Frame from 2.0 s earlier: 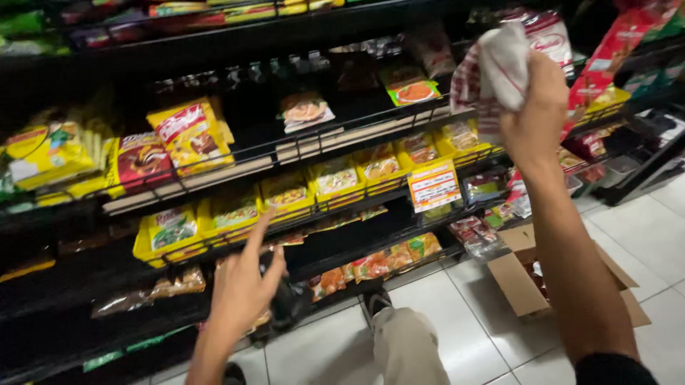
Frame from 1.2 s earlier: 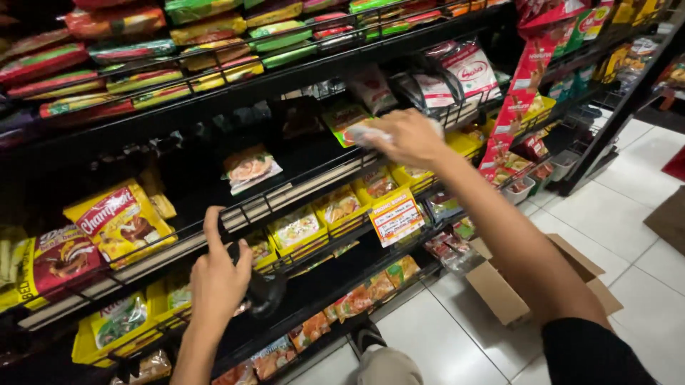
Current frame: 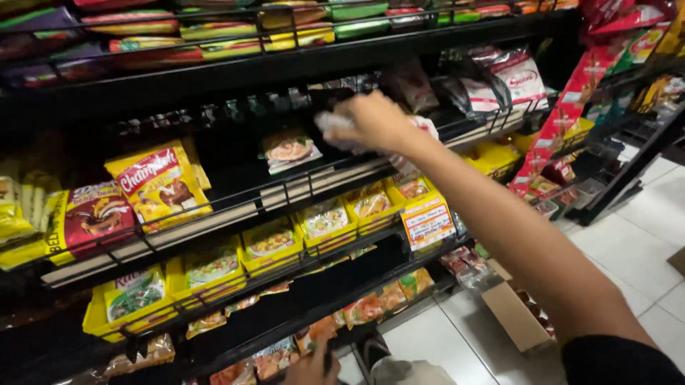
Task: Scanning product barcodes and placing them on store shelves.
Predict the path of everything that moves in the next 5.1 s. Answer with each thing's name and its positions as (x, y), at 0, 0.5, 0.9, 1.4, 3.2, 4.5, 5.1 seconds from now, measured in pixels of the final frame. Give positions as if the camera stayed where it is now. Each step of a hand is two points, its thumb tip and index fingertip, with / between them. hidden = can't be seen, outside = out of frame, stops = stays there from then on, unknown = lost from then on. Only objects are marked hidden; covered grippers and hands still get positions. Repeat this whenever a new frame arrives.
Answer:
red-and-white striped cloth: (359, 133) (362, 153) (362, 143) (357, 145) (378, 122) (511, 155) (357, 372)
left hand: (332, 354)/(328, 318) (325, 361)/(331, 323) (324, 361)/(326, 325) (337, 363)/(339, 338) unknown
right hand: (325, 128)/(335, 111) (331, 138)/(371, 149) (338, 129)/(375, 137) (331, 122)/(351, 135) (382, 123)/(376, 107) (511, 172)/(540, 136) (372, 334)/(357, 318)

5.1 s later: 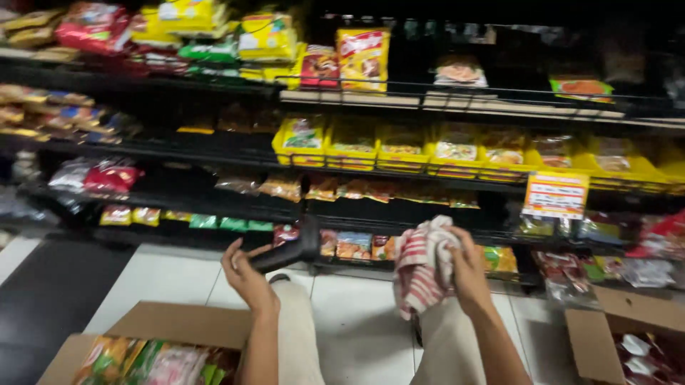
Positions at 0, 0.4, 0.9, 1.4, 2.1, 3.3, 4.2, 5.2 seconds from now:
red-and-white striped cloth: (424, 265) (369, 208) (357, 198) (359, 204) stops
black barcode scanner: (289, 248) (251, 260) (246, 257) (343, 249) (397, 233) stops
cardboard box of assorted seasoning packets: (150, 351) (150, 351) (150, 351) (150, 351) outside (151, 382) outside (165, 382)
left hand: (243, 250)/(243, 239) (218, 295)/(232, 281) (213, 296)/(228, 287) (291, 280)/(304, 271) outside outside outside (175, 373)/(143, 380)
right hand: (452, 246)/(447, 228) (388, 204)/(401, 195) (359, 205)/(375, 179) (347, 251)/(339, 238) (392, 227)/(389, 231) stops

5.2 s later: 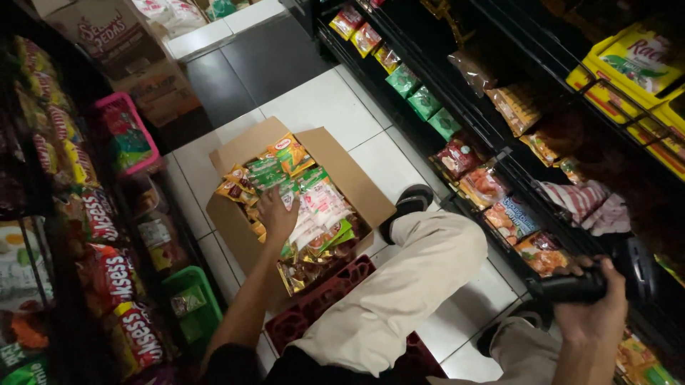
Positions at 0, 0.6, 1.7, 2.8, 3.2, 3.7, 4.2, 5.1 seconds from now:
black barcode scanner: (608, 278) (603, 272) (601, 277) (583, 293) (593, 300) (608, 308) (591, 299) (596, 307)
white Ajinomoto packet: hidden (288, 208) (282, 184) (537, 250) (530, 255) (523, 271) (529, 253) (524, 242)
left hand: (298, 201)/(279, 186) (319, 214)/(282, 195) (271, 185)/(271, 177) (524, 241)/(532, 234) (516, 226)/(526, 231) (519, 236)/(530, 247) (503, 225)/(502, 211) (507, 245)/(517, 248)
right hand: (609, 264)/(599, 267) (604, 259)/(596, 261) (595, 263)/(592, 258) (581, 289)/(586, 277) (555, 287)/(574, 280) (570, 289)/(588, 284) (551, 290)/(564, 282) (559, 298)/(564, 288)

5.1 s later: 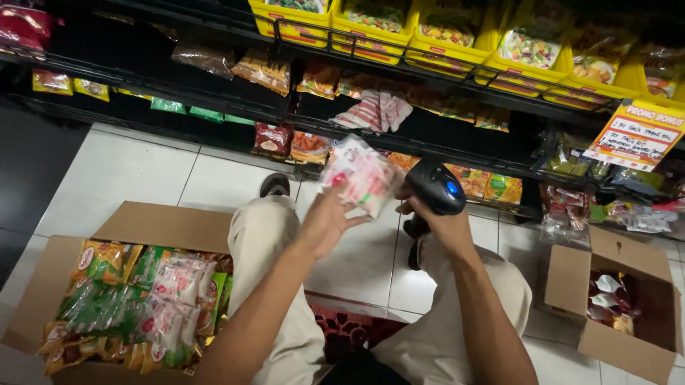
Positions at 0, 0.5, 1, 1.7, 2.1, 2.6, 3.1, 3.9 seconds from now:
black barcode scanner: (433, 189) (401, 210) (401, 211) (401, 212) (401, 212) (417, 194) (438, 189) (534, 196)
white Ajinomoto packet: (361, 175) (327, 163) (332, 169) (332, 170) (332, 172) (336, 179) (388, 191) (453, 141)
left hand: (349, 189)/(362, 181) (279, 158)/(310, 148) (287, 162)/(315, 147) (286, 162)/(313, 148) (286, 162)/(313, 149) (295, 169)/(323, 160) (360, 182)/(383, 187) (460, 158)/(458, 140)
right hand: (409, 202)/(408, 190) (402, 230)/(407, 193) (402, 229)/(405, 194) (399, 232)/(404, 193) (402, 232)/(403, 198) (398, 211)/(408, 197) (416, 204)/(423, 190) (507, 206)/(533, 188)

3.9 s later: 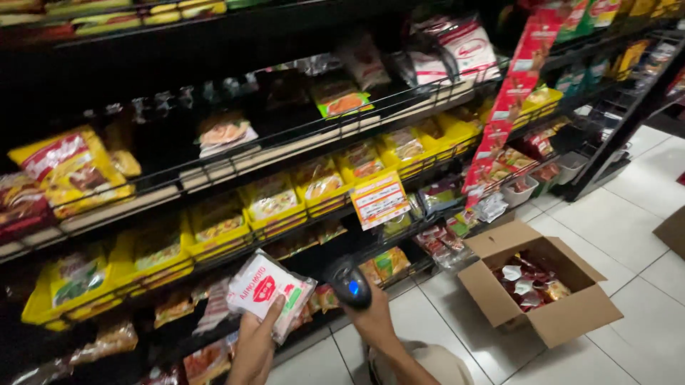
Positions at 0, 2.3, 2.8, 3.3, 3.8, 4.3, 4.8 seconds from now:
black barcode scanner: (349, 283) hidden hidden (253, 318) (259, 373) outside outside
white Ajinomoto packet: (270, 291) (375, 67) (382, 70) (395, 68) hidden hidden hidden
left hand: (281, 300)/(278, 284) (376, 81)/(371, 38) (385, 98)/(369, 90) (358, 74)/(342, 62) outside outside outside

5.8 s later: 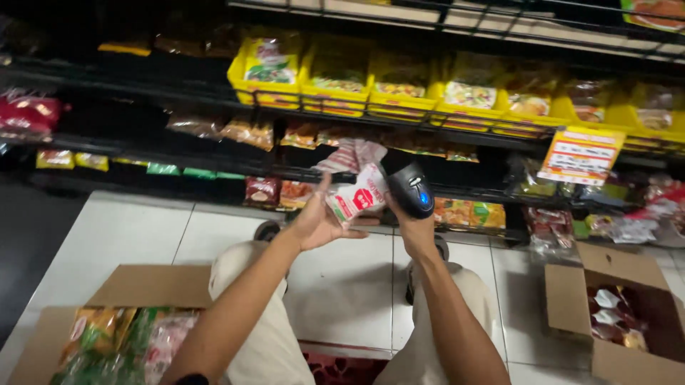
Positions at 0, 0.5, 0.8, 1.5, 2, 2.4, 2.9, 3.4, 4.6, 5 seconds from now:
black barcode scanner: (410, 190) (423, 194) (422, 194) (422, 197) (447, 208) (399, 215) (394, 217) (395, 218) (457, 217) (493, 218)
white Ajinomoto packet: (358, 197) (369, 199) (373, 221) (391, 211) (366, 198) (330, 174) (334, 179) (333, 185) (414, 233) (508, 146)
left hand: (325, 170)/(370, 194) (368, 211)/(367, 198) (369, 226)/(371, 211) (376, 255)/(374, 197) (371, 222)/(374, 217) (329, 187)/(340, 178) (333, 190)/(344, 180) (335, 194)/(342, 182) (421, 250)/(416, 222) (519, 155)/(521, 152)
right hand: (386, 198)/(394, 185) (399, 201)/(408, 192) (402, 202)/(408, 192) (402, 202)/(410, 191) (432, 201)/(434, 196) (387, 224)/(395, 217) (384, 231)/(391, 223) (381, 233)/(386, 229) (439, 230)/(464, 197) (481, 231)/(511, 213)

